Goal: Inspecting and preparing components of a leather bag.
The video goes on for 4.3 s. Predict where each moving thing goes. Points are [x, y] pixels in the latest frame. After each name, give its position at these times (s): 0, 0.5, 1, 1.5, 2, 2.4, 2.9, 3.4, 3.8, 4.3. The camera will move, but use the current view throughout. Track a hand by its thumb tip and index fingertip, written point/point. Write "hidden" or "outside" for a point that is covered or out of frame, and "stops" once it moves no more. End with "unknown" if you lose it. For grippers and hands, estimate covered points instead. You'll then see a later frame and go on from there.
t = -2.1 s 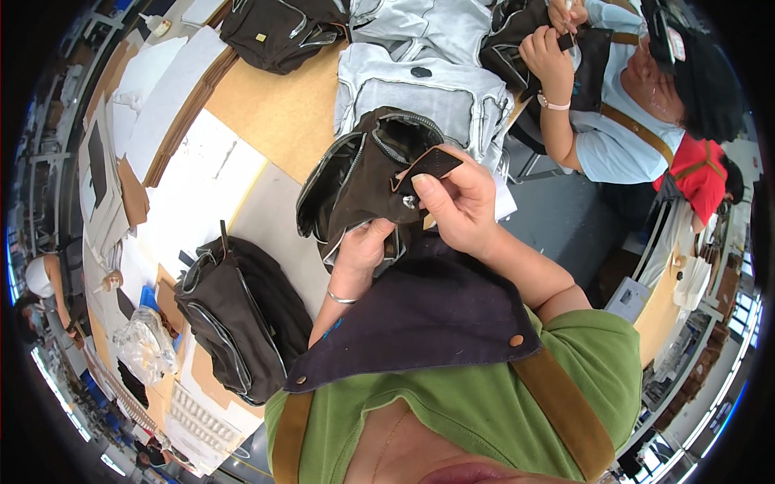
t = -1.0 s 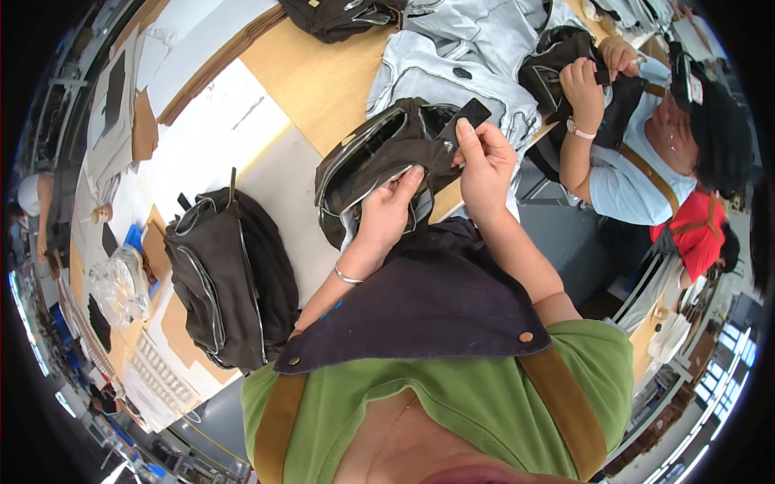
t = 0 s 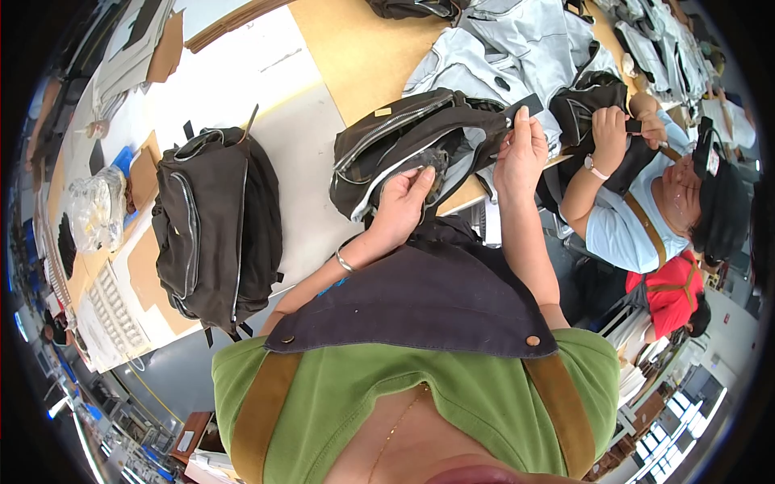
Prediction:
left hand: [431, 170]/[442, 179] [433, 173]/[448, 179] [435, 169]/[449, 169] [424, 207]/[423, 190] [437, 170]/[431, 155] [433, 177]/[431, 160] [451, 182]/[443, 151] [450, 166]/[443, 159] [445, 167]/[444, 152] [442, 164]/[444, 157]
right hand: [524, 109]/[515, 126] [449, 175]/[454, 158] [447, 176]/[448, 160] [456, 169]/[457, 152] [456, 171]/[460, 154] [451, 177]/[454, 173] [462, 178]/[463, 168] [459, 172]/[463, 163] stops

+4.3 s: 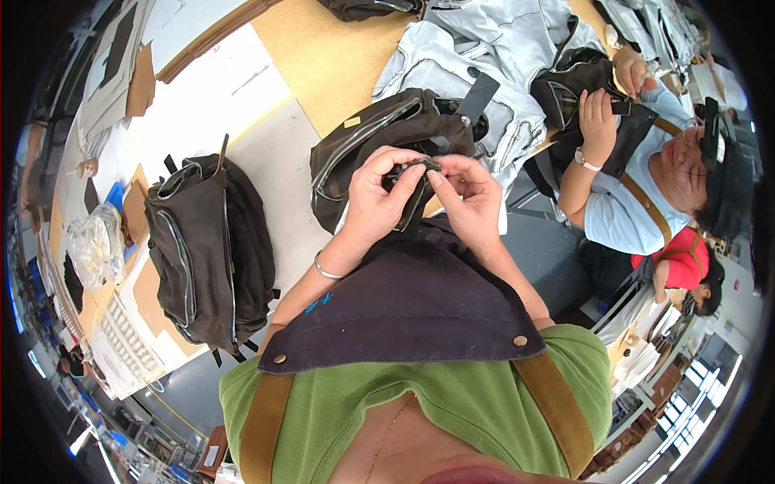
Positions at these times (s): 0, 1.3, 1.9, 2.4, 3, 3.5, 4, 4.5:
left hand: [418, 170]/[420, 162] [434, 174]/[434, 162] [435, 161]/[435, 154] [429, 169]/[445, 156] [431, 143]/[440, 150] [420, 145]/[441, 152] [414, 139]/[432, 144] [405, 146]/[413, 147]
right hand: [435, 175]/[437, 164] [444, 171]/[446, 162] [472, 137]/[486, 127] [464, 143]/[478, 129] [477, 118]/[457, 128] [464, 123]/[444, 136] [446, 159]/[455, 153] [443, 162]/[449, 159]

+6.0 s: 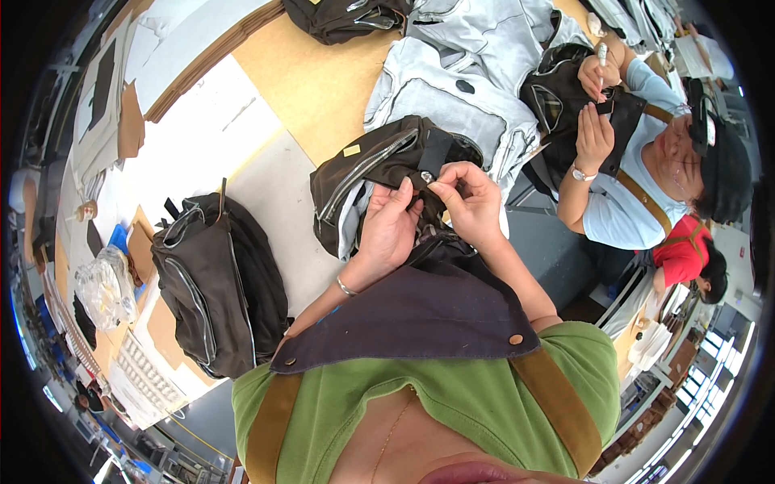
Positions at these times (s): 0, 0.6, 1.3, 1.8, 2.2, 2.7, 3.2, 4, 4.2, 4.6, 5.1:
left hand: [406, 183]/[401, 169] [410, 187]/[416, 182] [411, 185]/[417, 185] [413, 188]/[421, 180] [414, 191]/[416, 179] [397, 184]/[403, 182] [416, 184]/[428, 181] [416, 181]/[427, 182] [409, 176]/[420, 177] [410, 169]/[423, 169] [409, 165]/[423, 165]
right hand: [433, 185]/[442, 183] [445, 177]/[452, 174] [451, 195]/[451, 182] [452, 193]/[457, 182] [450, 199]/[453, 187] [456, 190]/[463, 182] [455, 177]/[487, 148] [459, 170]/[472, 149] [447, 185]/[458, 169] [459, 155]/[451, 145] [462, 154]/[455, 148]

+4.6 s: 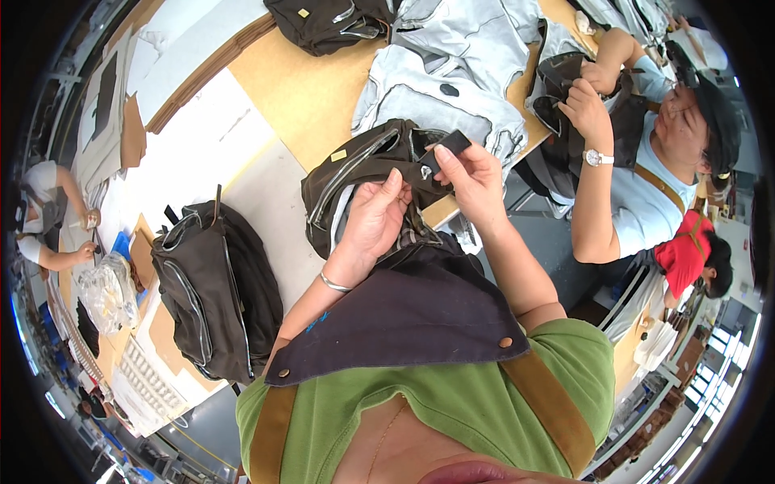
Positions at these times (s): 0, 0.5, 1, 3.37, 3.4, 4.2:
left hand: [394, 171]/[407, 171] [392, 166]/[406, 166] [405, 211]/[396, 181] [422, 189]/[427, 176] [421, 186]/[426, 173] [424, 182]/[425, 172]
right hand: [440, 155]/[433, 146] [444, 154]/[437, 148] [452, 140]/[447, 144] [460, 144]/[441, 148] [460, 145]/[442, 149] [437, 193]/[447, 180]

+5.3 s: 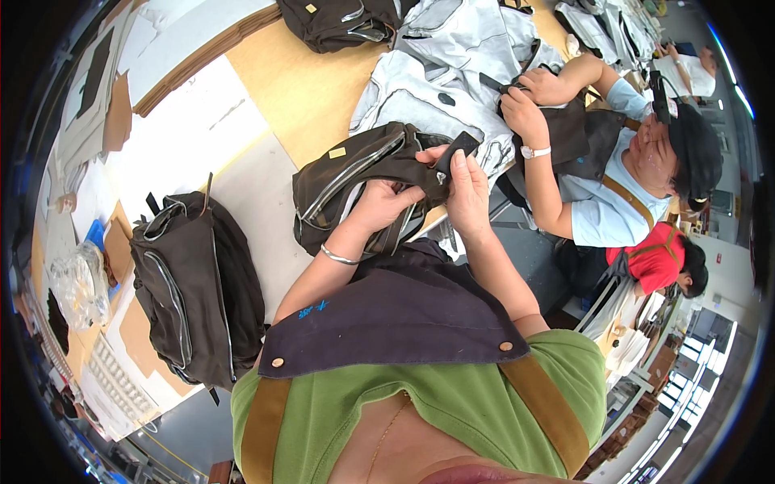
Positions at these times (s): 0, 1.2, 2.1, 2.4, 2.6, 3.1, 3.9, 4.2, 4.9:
left hand: [424, 190]/[427, 173] [415, 199]/[419, 176] [420, 188]/[415, 174] [417, 189]/[414, 176] [415, 192]/[411, 172] [411, 198]/[413, 181] [414, 202]/[412, 181] [416, 197]/[412, 176] [408, 197]/[401, 168]
right hand: [459, 154]/[431, 153] [456, 177]/[428, 159] [419, 188]/[419, 169] [408, 192]/[407, 176] [411, 188]/[413, 175] [414, 189]/[405, 178] [437, 177]/[411, 175] [397, 194]/[406, 179] [399, 192]/[395, 174]

